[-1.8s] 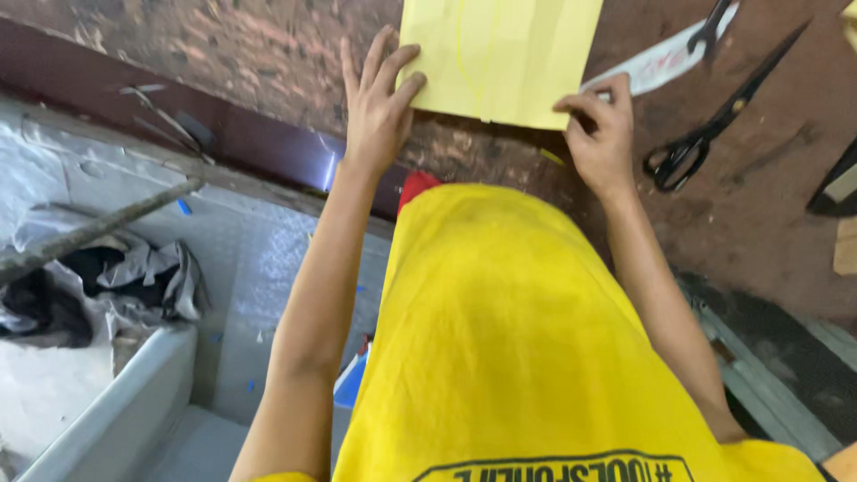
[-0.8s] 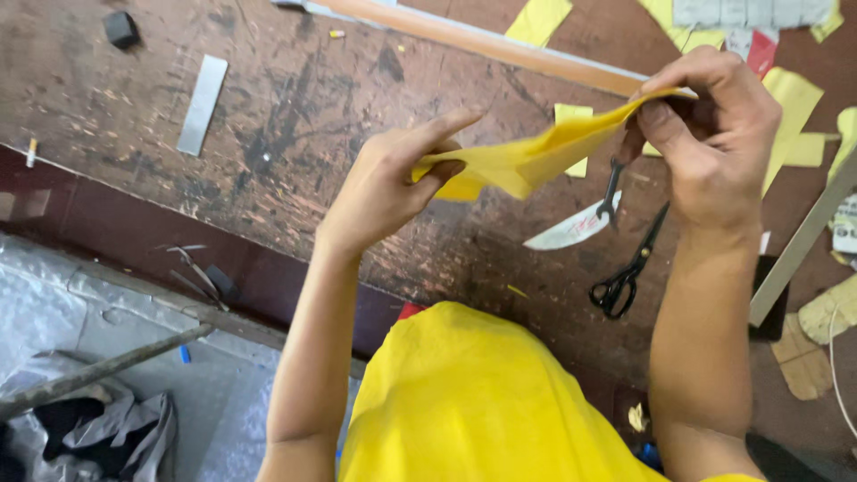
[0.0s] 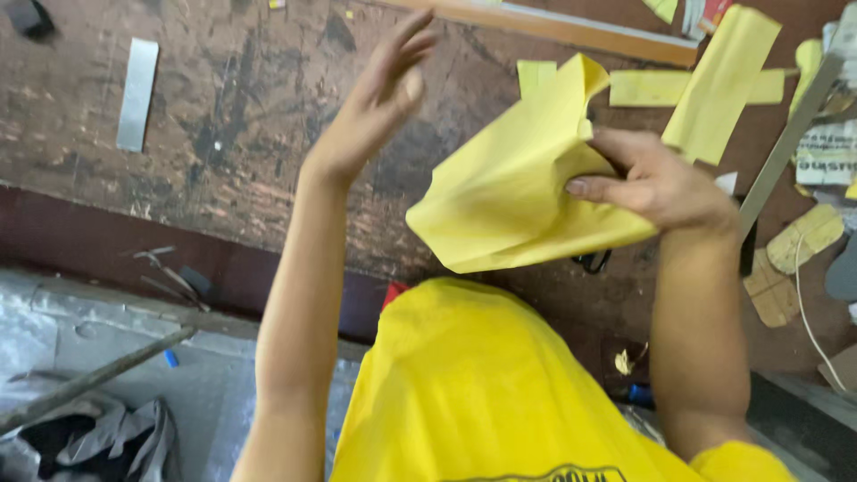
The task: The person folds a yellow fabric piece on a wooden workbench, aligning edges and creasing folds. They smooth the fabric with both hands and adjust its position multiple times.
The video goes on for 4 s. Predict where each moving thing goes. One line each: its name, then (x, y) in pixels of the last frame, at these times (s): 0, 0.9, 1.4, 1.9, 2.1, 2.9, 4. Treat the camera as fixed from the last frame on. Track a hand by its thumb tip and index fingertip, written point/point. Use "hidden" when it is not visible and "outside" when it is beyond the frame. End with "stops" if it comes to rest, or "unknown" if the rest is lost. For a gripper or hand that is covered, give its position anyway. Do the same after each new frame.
large yellow fabric piece: (522, 181) (462, 193) (436, 184) (431, 192) (438, 185) (411, 158) (446, 178)
left hand: (425, 80)/(437, 26) (396, 176)/(377, 133) (372, 172)/(351, 129) (416, 188)/(390, 170) (405, 179)/(402, 175) (369, 190)/(347, 163) (424, 195)/(403, 149)
right hand: (576, 188)/(557, 149) (522, 170)/(506, 138) (470, 208)/(482, 171) (475, 212)/(487, 177) (499, 186)/(508, 154) (467, 146)/(462, 132) (507, 147)/(502, 132)

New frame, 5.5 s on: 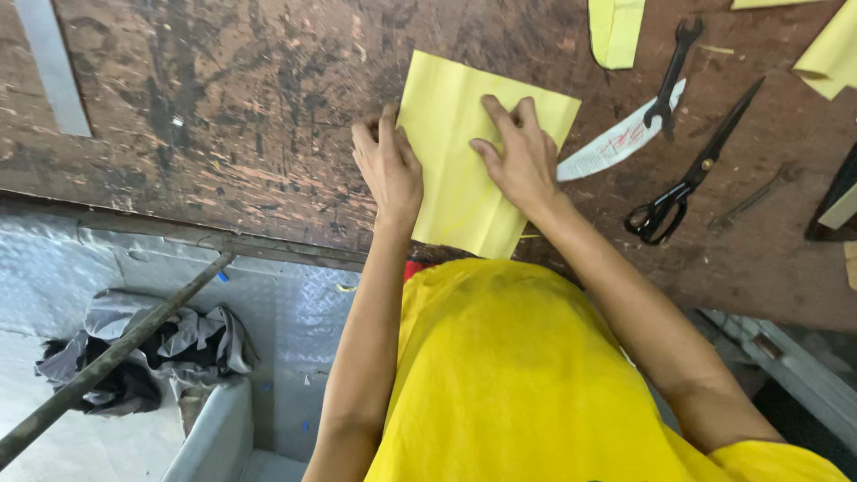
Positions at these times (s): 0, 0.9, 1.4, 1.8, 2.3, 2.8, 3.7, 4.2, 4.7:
large yellow fabric piece: (475, 154) (476, 174) (466, 175) (471, 175) (469, 167) (471, 160) (471, 169) (469, 170) (462, 165)
left hand: (403, 135)/(395, 107) (429, 166)/(400, 136) (398, 173)/(373, 172) (390, 171)/(372, 169) (395, 161)/(379, 157) (391, 164)/(375, 164) (460, 173)/(422, 147) (431, 210)/(376, 197) (434, 213)/(371, 199)
right hand: (476, 146)/(487, 99) (465, 150)/(479, 106) (463, 129)/(483, 100) (464, 132)/(487, 100) (451, 145)/(454, 87) (429, 138)/(416, 83) (431, 139)/(417, 80) (424, 138)/(423, 80) (428, 90)/(436, 58)

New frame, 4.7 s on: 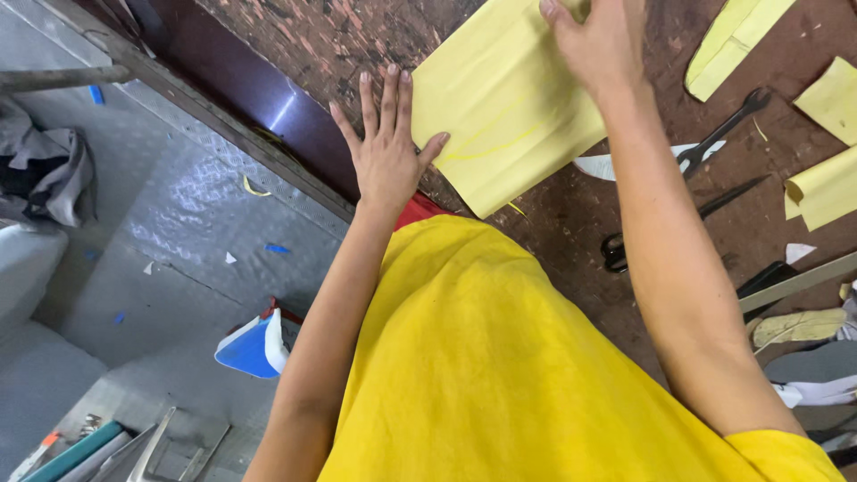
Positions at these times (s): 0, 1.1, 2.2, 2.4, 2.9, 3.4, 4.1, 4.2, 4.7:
large yellow fabric piece: (509, 104) (515, 76) (508, 110) (515, 107) (504, 110) (526, 109) (571, 103) stops
left hand: (449, 132)/(403, 70) (446, 129)/(396, 72) (451, 141)/(397, 67) (452, 138)/(400, 60) (450, 138)/(400, 60) (453, 152)/(407, 72) (563, 80)/(585, 49) (560, 81)/(583, 49) (556, 90)/(567, 35)

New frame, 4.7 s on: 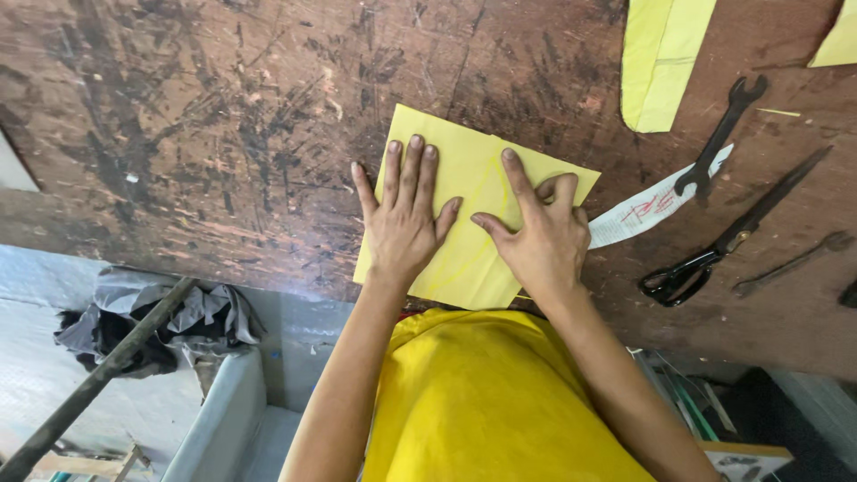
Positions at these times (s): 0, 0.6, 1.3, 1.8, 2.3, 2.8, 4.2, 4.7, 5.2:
large yellow fabric piece: (471, 208) (453, 281) (452, 286) (452, 275) (461, 274) (442, 282) (430, 288) (436, 280) (428, 270)
left hand: (456, 198)/(429, 147) (378, 277)/(391, 194) (370, 283)/(386, 211) (367, 282)/(400, 211) (457, 302)/(479, 253) (431, 269)/(444, 216) (414, 264)/(431, 219) (381, 269)/(386, 203) (361, 262)/(367, 192)
right hand: (475, 224)/(509, 152) (489, 240)/(523, 196) (418, 301)/(445, 256) (428, 317)/(467, 272) (422, 311)/(464, 272) (418, 325)/(462, 289) (401, 304)/(428, 264) (402, 300)/(432, 252) (558, 188)/(592, 167)

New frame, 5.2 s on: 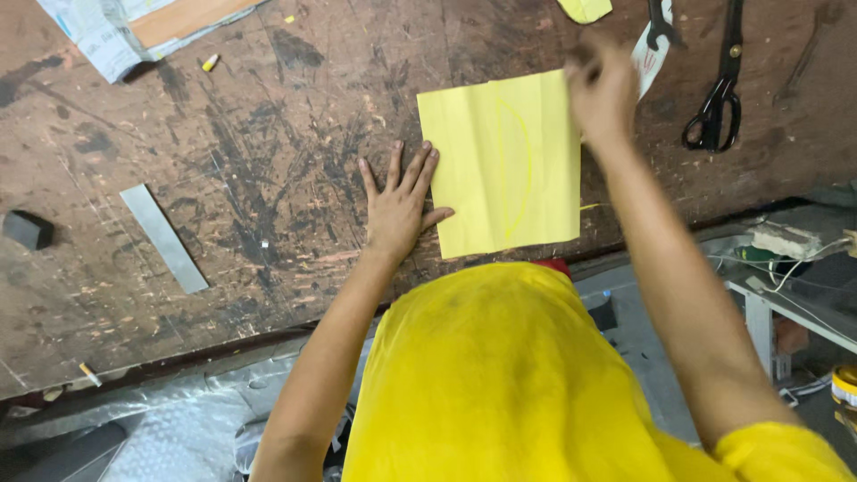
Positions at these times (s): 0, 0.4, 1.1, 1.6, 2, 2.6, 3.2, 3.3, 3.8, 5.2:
small yellow pattern piece with curved end: (585, 8) outside (451, 120) stops
left hand: (451, 213)/(430, 150) (450, 209)/(426, 144) (456, 212)/(429, 148) (458, 212)/(433, 147) (456, 214)/(433, 146) (458, 214)/(431, 145) (459, 214)/(429, 146) (459, 214)/(429, 146) (457, 216)/(429, 147) (429, 141)/(432, 122)
right hand: (568, 65)/(583, 31) outside (465, 143)/(458, 117) (454, 141)/(455, 98) (450, 130)/(451, 92) (450, 120)/(459, 91) (450, 121)/(457, 92) (450, 122)/(458, 93) (469, 115)/(474, 91) (448, 138)/(455, 97)

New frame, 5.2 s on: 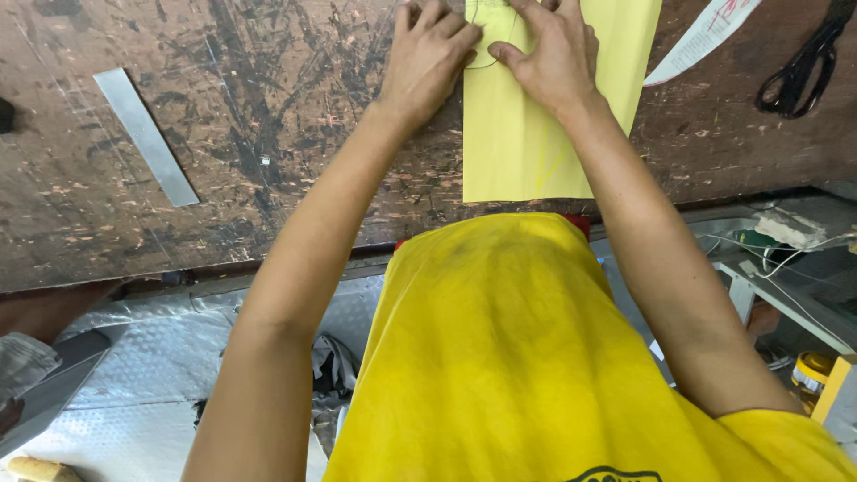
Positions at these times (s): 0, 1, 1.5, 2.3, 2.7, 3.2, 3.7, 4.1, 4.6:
small yellow pattern piece with curved end: (493, 27) outside (481, 1) outside (475, 3) (475, 10) (480, 2) (480, 11) (494, 11)
black open-ended wrench: hidden outside outside outside outside outside outside (484, 6) (486, 12)
left hand: (470, 53)/(478, 27) (475, 65)/outside (463, 59)/outside (462, 51)/outside (460, 56)/outside (455, 74)/outside (457, 69)/outside (458, 85)/outside (468, 88)/outside
right hand: (493, 52)/outside (498, 57)/outside outside (646, 75)/(666, 46) (732, 9)/outside outside (480, 23)/outside (484, 31)/(493, 9) (529, 52)/(536, 23)

